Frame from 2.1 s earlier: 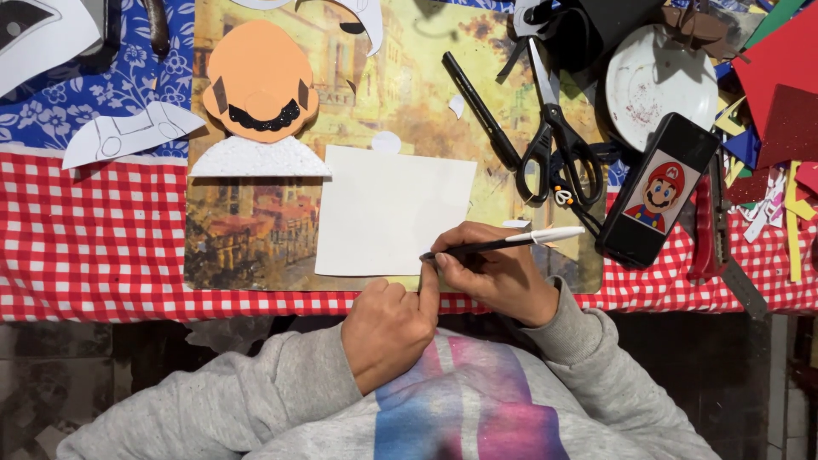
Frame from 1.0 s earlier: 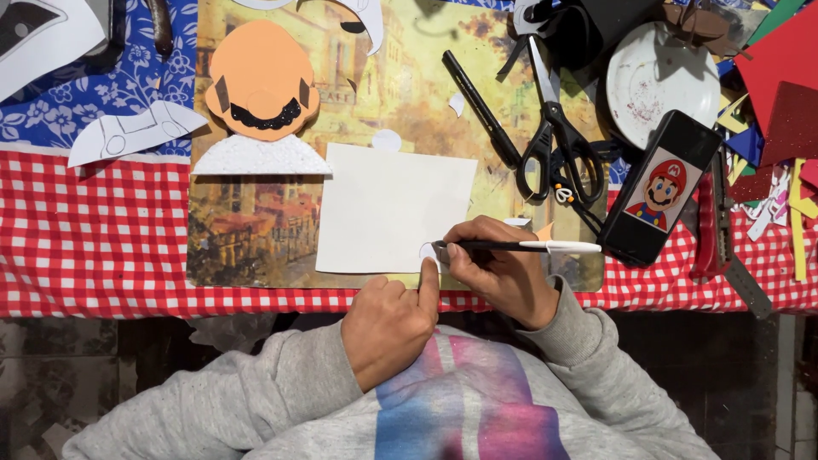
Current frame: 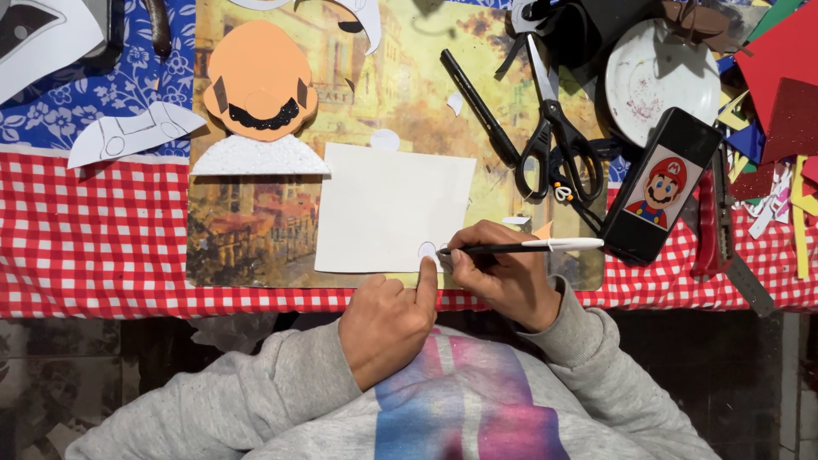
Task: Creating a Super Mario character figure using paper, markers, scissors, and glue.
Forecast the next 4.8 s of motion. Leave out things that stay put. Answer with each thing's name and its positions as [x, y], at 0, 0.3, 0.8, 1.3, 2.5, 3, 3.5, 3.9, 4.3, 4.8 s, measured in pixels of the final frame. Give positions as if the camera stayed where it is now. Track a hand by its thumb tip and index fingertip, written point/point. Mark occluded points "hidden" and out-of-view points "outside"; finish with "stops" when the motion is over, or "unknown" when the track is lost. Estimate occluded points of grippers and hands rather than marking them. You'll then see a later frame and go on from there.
black pen with white cap: [520, 248] [516, 249] [537, 264] [488, 300] [512, 260] [506, 262] [505, 264] [508, 263] [513, 260] [532, 250]
left hand: [413, 299]/[428, 258] [413, 301]/[428, 259] [425, 300]/[431, 259] [427, 292]/[427, 268] [405, 261]/[414, 254] [405, 262]/[411, 255] [405, 262]/[411, 255] [408, 264]/[409, 258] [415, 266]/[404, 261] [417, 263]/[407, 258]
right hand: [456, 255]/[456, 246] [452, 259]/[454, 248] [477, 245]/[474, 231] [457, 263]/[442, 249] [451, 267]/[447, 254] [448, 269]/[444, 254] [448, 269]/[443, 254] [449, 272]/[445, 259] [454, 272]/[452, 260] [471, 258]/[467, 252]

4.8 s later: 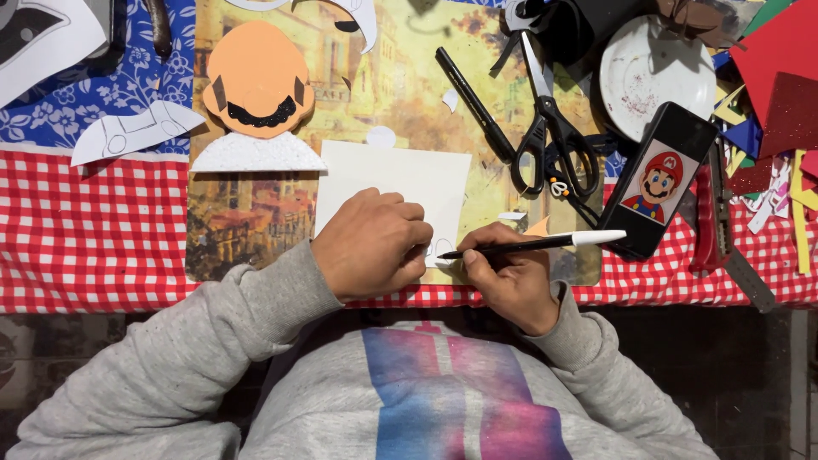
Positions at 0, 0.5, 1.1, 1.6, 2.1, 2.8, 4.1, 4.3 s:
black pen with white cap: [530, 245] [513, 257] [509, 259] [514, 254] [517, 251] [618, 243] [537, 41] [545, 68]
black-handled scissors: [547, 115] [547, 115] [547, 115] [547, 115] [547, 115] [547, 115] [555, 76] [555, 77]
left hand: [416, 258]/[406, 253] [421, 253]/[407, 250] [423, 256]/[409, 250] [423, 254]/[413, 247] [421, 253]/[411, 247] [412, 239]/[403, 231] [405, 10]/[415, 2] [370, 84]/[369, 67]
right hand: [470, 254]/[466, 248] [455, 266]/[450, 257] [450, 267]/[447, 254] [451, 261]/[450, 249] [453, 257]/[450, 250] [539, 233]/[535, 225] [524, 94]/[557, 94] [529, 123]/[546, 123]

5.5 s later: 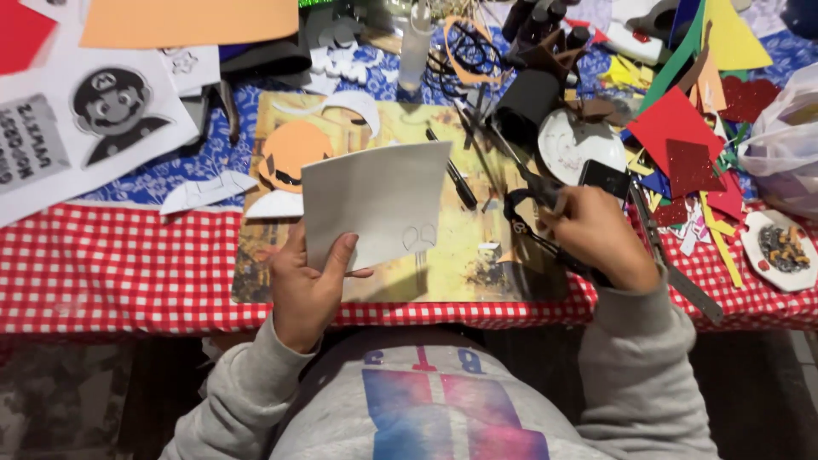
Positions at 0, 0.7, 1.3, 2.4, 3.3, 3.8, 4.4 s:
white foam sheet: [373, 207] [338, 193] [356, 184] [379, 187] [382, 190] [380, 186] [371, 177]
black-handled scissors: [530, 179] [509, 253] [514, 263] [479, 247] [480, 239] [480, 243] [472, 246]
left hand: [351, 239]/[341, 204] [327, 235]/[315, 211] [346, 229]/[344, 210] [375, 229]/[362, 204] [381, 235]/[371, 218] [378, 230]/[372, 209] [364, 219]/[357, 196]
right hand: [546, 214]/[551, 209] [584, 309]/[509, 279] [501, 335]/[484, 313] [500, 305]/[452, 285] [492, 297]/[456, 287] [487, 300]/[462, 293] [482, 301]/[467, 302]

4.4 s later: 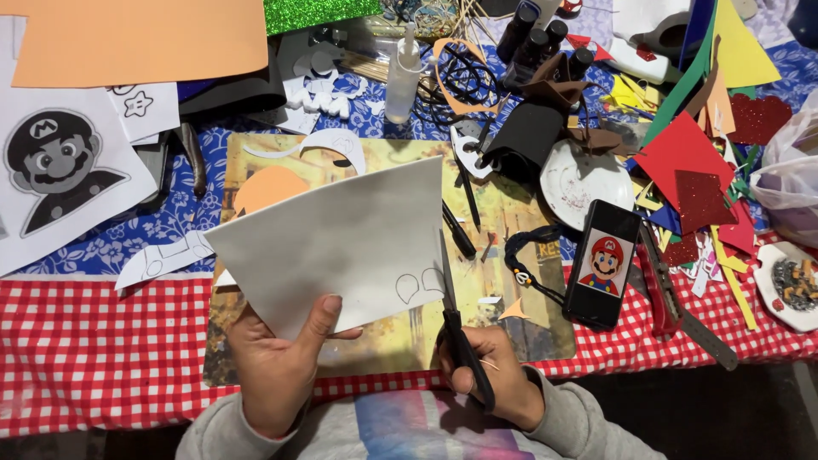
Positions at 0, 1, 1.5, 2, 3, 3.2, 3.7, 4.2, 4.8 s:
white foam sheet: [337, 249] [335, 242] [342, 221] [362, 209] [405, 206] [414, 211] [431, 240] [452, 242] [512, 201]
black-handled scissors: [452, 318] [446, 325] [446, 329] [449, 333] [453, 337] [453, 339] [452, 347] [451, 346] [443, 327]
left hand: [329, 301]/[321, 274] [312, 286]/[311, 256] [304, 267]/[314, 237] [309, 251]/[324, 224] [347, 225]/[371, 196] [357, 223]/[387, 191] [373, 233]/[403, 205] [405, 221]/[438, 204] [394, 310]/[384, 290]
right hand: [465, 384]/[452, 373] [460, 386]/[450, 376] [463, 392]/[458, 377] [466, 395]/[465, 375] [474, 401]/[479, 376] [474, 406]/[476, 378] [479, 415]/[481, 385] [484, 410]/[482, 389] [450, 397]/[446, 374]

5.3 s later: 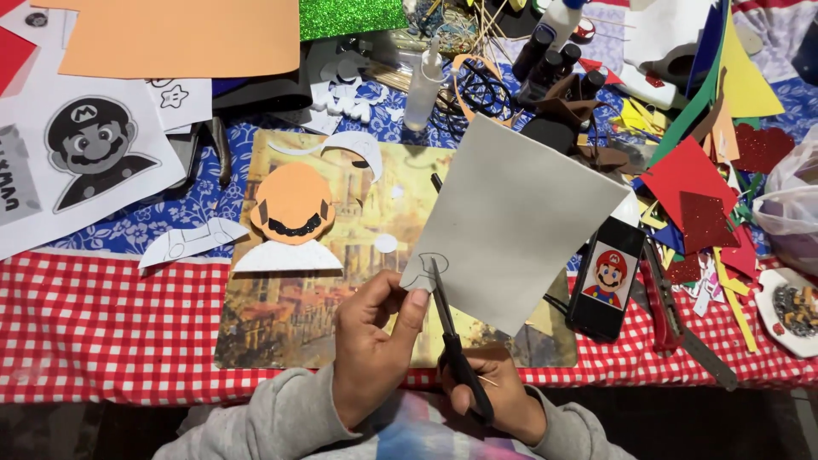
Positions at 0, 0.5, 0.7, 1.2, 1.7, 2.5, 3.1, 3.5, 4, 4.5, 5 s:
white foam sheet: [514, 224] [518, 240] [513, 242] [518, 258] [460, 215] [512, 271] [509, 262] [511, 265] [508, 278] [502, 287] [494, 293]
black-handled scissors: [451, 340] [450, 338] [449, 338] [452, 342] [464, 365] [452, 340] [450, 334] [450, 336] stops
left hand: [422, 295]/[422, 298] [430, 302]/[430, 305] [427, 302]/[426, 307] [425, 304]/[431, 298] [395, 272]/[390, 282] [421, 295]/[409, 304] [425, 296]/[415, 304] [425, 296]/[419, 303] [422, 301]/[420, 305] [419, 303]/[406, 313] [416, 301]/[408, 305]
right hand: [459, 398]/[455, 394] [469, 400]/[450, 395] [467, 397]/[452, 394] [467, 400]/[463, 395] [503, 418]/[476, 424] [472, 401]/[455, 401] [475, 395]/[454, 396] [477, 394]/[457, 396] [469, 396]/[463, 393] [473, 401]/[462, 394] [470, 403]/[463, 394]

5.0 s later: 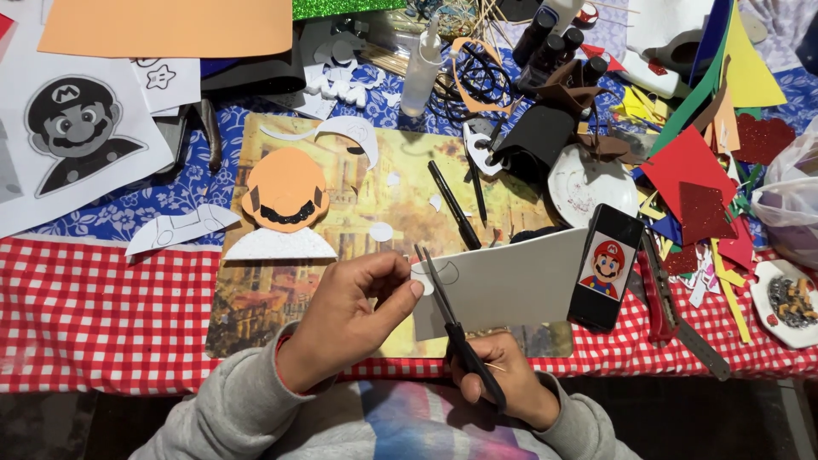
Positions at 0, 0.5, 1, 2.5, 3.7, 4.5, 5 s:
white foam sheet: [501, 282] [488, 281] [492, 257] stops
small white foam eye cutout: hidden hidden [418, 267] [426, 293] stops
left hand: [418, 289]/[409, 293] [416, 287]/[407, 294] [423, 279]/[422, 285] [423, 298]/[390, 272] [425, 299]/[390, 277] [427, 297]/[390, 278] [423, 291]/[422, 286]

